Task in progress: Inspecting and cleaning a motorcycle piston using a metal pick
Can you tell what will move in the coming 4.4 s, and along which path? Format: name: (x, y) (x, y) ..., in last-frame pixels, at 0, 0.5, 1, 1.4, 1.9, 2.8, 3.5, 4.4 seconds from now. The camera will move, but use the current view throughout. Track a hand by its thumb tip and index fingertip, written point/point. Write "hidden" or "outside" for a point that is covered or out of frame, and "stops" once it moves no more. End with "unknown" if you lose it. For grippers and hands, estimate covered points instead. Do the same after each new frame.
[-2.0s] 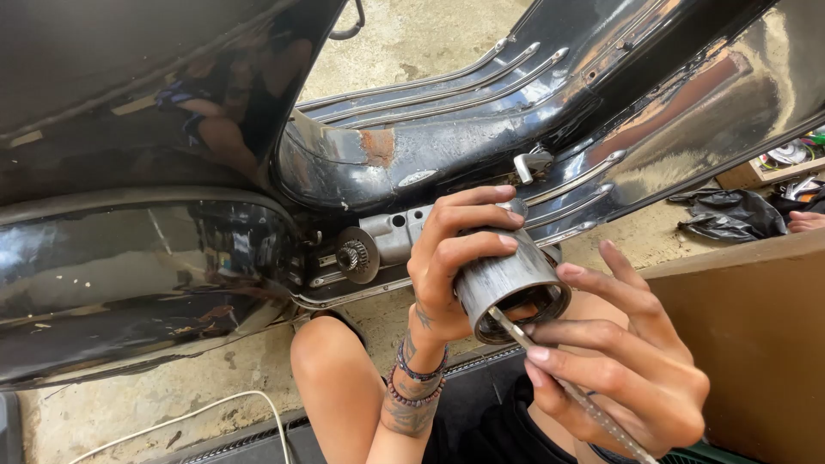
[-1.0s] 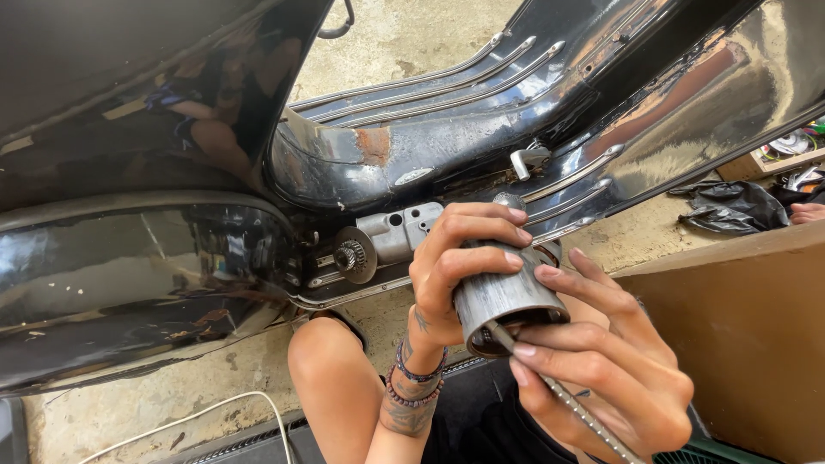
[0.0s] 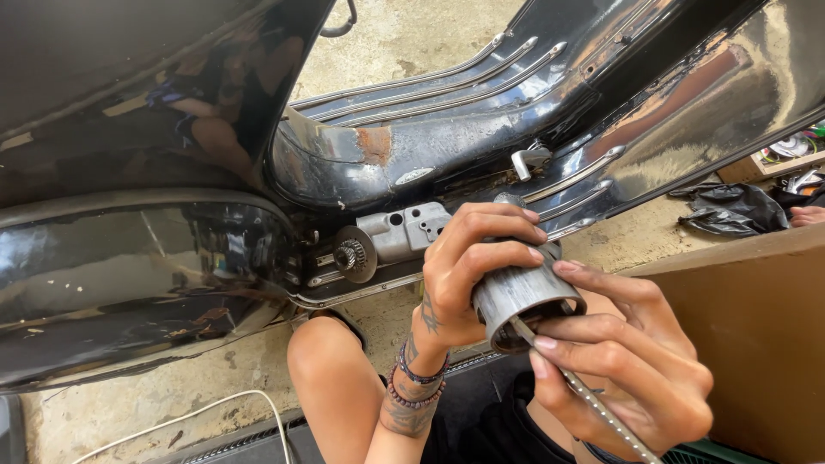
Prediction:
long twisted metal pick: (589, 393) (589, 391) (591, 388) (592, 387) (598, 390) (591, 389) (599, 392) (615, 392)
left hand: (523, 292)/(536, 255) (532, 299)/(537, 253) (536, 292)/(536, 247) (531, 282)/(536, 248) (532, 283)/(540, 251) (534, 295)/(534, 247) (533, 293)/(541, 256) (539, 305)/(536, 250)

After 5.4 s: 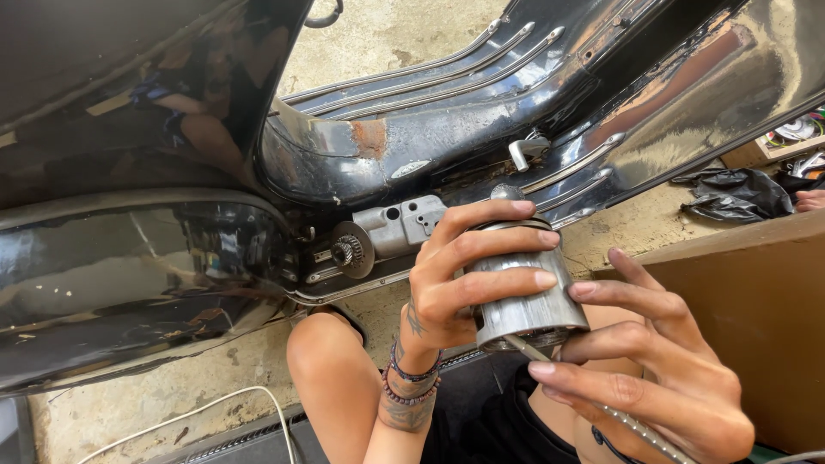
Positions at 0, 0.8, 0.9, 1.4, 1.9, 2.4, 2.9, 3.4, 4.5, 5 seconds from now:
silver metal piston: (526, 286) (527, 280) (531, 276) (529, 293) (537, 308) (548, 309) (550, 316) (545, 311) (522, 286) (504, 275)
long twisted metal pick: (606, 407) (693, 381) (693, 371) (684, 384) (687, 410) (701, 397) (717, 401) (718, 387) (681, 389) (665, 361)
left hand: (520, 298)/(548, 275) (541, 288)/(574, 275) (552, 277)/(575, 267) (520, 301)/(539, 276) (547, 320)/(572, 303) (558, 317)/(583, 307) (563, 320)/(589, 309) (562, 305)/(594, 299) (518, 289)/(551, 246) (505, 278)/(530, 229)
right hand: (549, 377)/(534, 368) (618, 368)/(572, 351) (627, 365)/(577, 342) (636, 373)/(580, 361) (621, 389)/(568, 376) (659, 399)/(606, 371) (682, 401)/(629, 390) (665, 375)/(625, 380) (611, 376)/(572, 363) (605, 353)/(583, 340)

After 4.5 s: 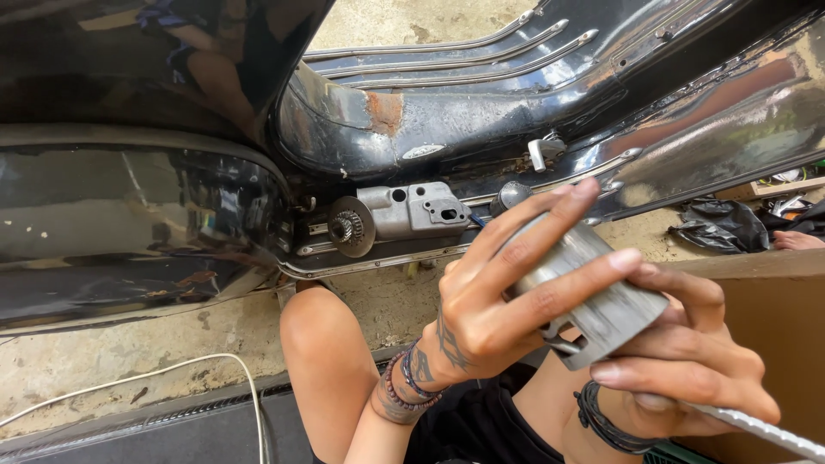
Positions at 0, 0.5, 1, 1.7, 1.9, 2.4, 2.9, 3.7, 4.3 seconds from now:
silver metal piston: (586, 290) (569, 275) (571, 274) (584, 289) (567, 306) (556, 317) (572, 287) (608, 276) (549, 269)
long twisted metal pick: (722, 414) (706, 384) (703, 394) (723, 403) (663, 404) (641, 427) (652, 400) (663, 409) (670, 393)
left hand: (583, 293)/(626, 251) (572, 279)/(607, 230) (592, 292)/(605, 227) (584, 306)/(631, 259) (555, 336)/(617, 259) (524, 330)/(606, 280) (549, 332)/(604, 268) (602, 293)/(640, 261) (546, 276)/(569, 254)
right hand: (650, 392)/(599, 373) (644, 367)/(611, 350) (641, 364)/(611, 351) (673, 378)/(633, 360) (681, 361)/(667, 377) (697, 424)/(667, 428) (662, 421)/(633, 386) (647, 402)/(610, 360) (603, 373)/(628, 354)

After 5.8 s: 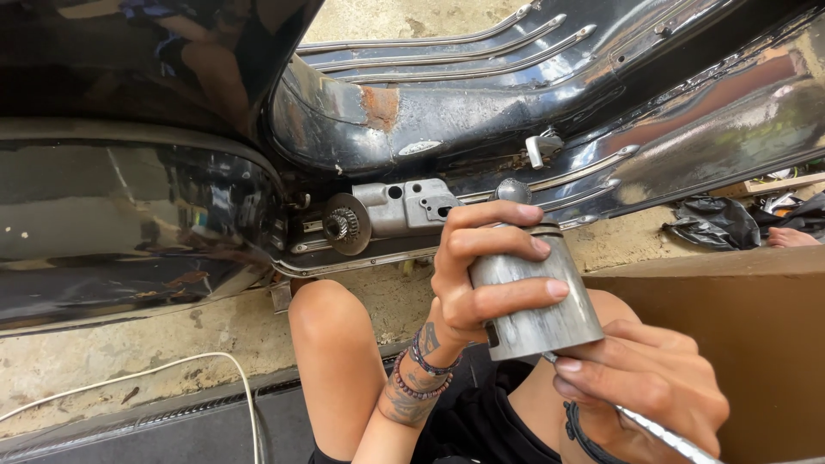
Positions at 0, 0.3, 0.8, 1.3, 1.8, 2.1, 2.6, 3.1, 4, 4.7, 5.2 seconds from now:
silver metal piston: (535, 289) (534, 287) (543, 297) (544, 295) (540, 288) (546, 296) (549, 296) (541, 301) (531, 312) (495, 310) (506, 308)
long twisted metal pick: (642, 421) (645, 416) (656, 426) (658, 424) (645, 418) (664, 420) (660, 422) (715, 416) (700, 416) (669, 410) (664, 414)
left hand: (542, 306)/(561, 288) (545, 300)/(561, 284) (554, 295)/(569, 294) (550, 300)/(571, 294) (548, 301)/(567, 286) (560, 301)/(578, 294) (533, 316)/(578, 293) (560, 302)/(573, 295) (555, 308)/(564, 310) (519, 305)/(522, 307) (537, 293)/(536, 300)
right hand: (572, 377)/(567, 365) (576, 379)/(568, 362) (598, 405)/(583, 382) (599, 400)/(584, 378) (581, 383)/(575, 360) (607, 400)/(596, 373) (644, 409)/(631, 392) (718, 433)/(681, 390) (644, 398)/(619, 370) (630, 399)/(635, 376) (626, 400)/(622, 371)

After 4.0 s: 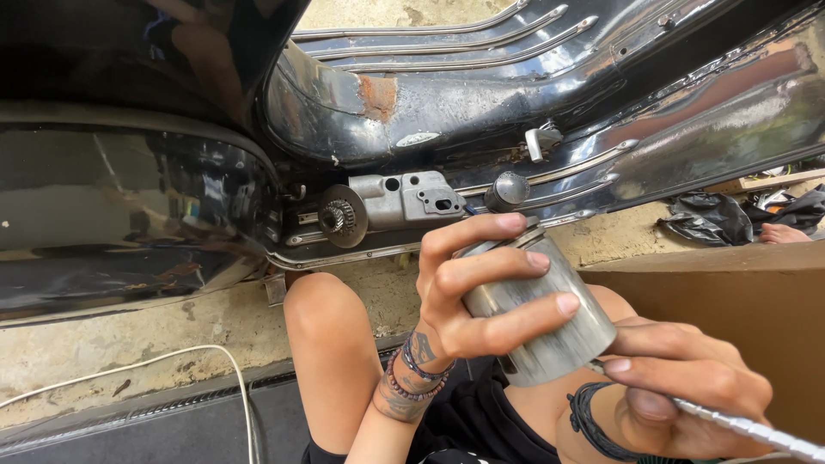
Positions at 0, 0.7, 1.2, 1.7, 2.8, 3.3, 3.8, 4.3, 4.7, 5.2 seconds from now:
silver metal piston: (538, 307) (501, 305) (513, 303) (520, 299) (530, 286) (546, 282) (556, 311) (564, 320) (556, 309) (547, 302)
long twisted metal pick: (706, 412) (675, 407) (670, 410) (674, 406) (686, 360) (676, 361) (720, 392) (714, 401) (678, 399) (670, 410)
left hand: (562, 303)/(572, 306) (526, 300)/(530, 302) (544, 288)/(545, 295) (544, 285)/(554, 289) (564, 281)/(524, 209) (583, 315)/(540, 217) (572, 316)/(574, 247) (570, 301)/(600, 270) (576, 291)/(583, 244) (563, 281)/(580, 244)
right hand: (650, 394)/(624, 365) (635, 395)/(640, 372) (631, 396)/(627, 367) (618, 386)/(623, 362) (687, 362)/(677, 321) (663, 334)/(642, 303) (771, 432)/(705, 370) (680, 396)/(661, 354) (672, 401)/(651, 358) (643, 388)/(615, 351)

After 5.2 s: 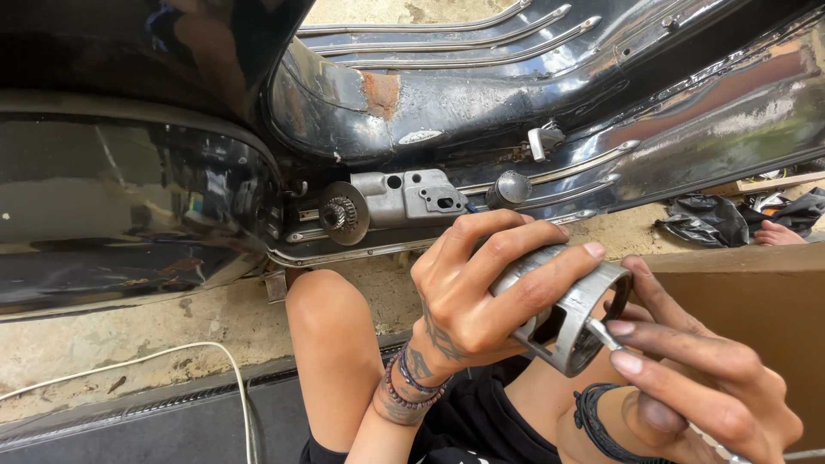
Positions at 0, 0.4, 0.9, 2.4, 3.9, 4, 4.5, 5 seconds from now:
silver metal piston: (562, 305) (565, 300) (571, 304) (578, 334) (581, 325) (578, 323) (584, 326) (642, 268)
long twisted metal pick: (683, 415) (682, 413) (683, 414) (701, 413) (633, 370) (631, 366) (733, 431) outside
left hand: (579, 284)/(595, 248) (582, 281)/(597, 244) (587, 292)/(602, 246) (579, 321)/(616, 287) (584, 303)/(618, 278) (584, 304)/(615, 277) (620, 315)/(614, 265) (687, 281)/(668, 211)
right hand: (656, 392)/(626, 355) (647, 397)/(618, 352) (646, 397)/(620, 353) (686, 405)/(655, 361) (656, 417)/(634, 376) (656, 413)/(634, 372) (711, 424)/(683, 378) outside/(822, 294)

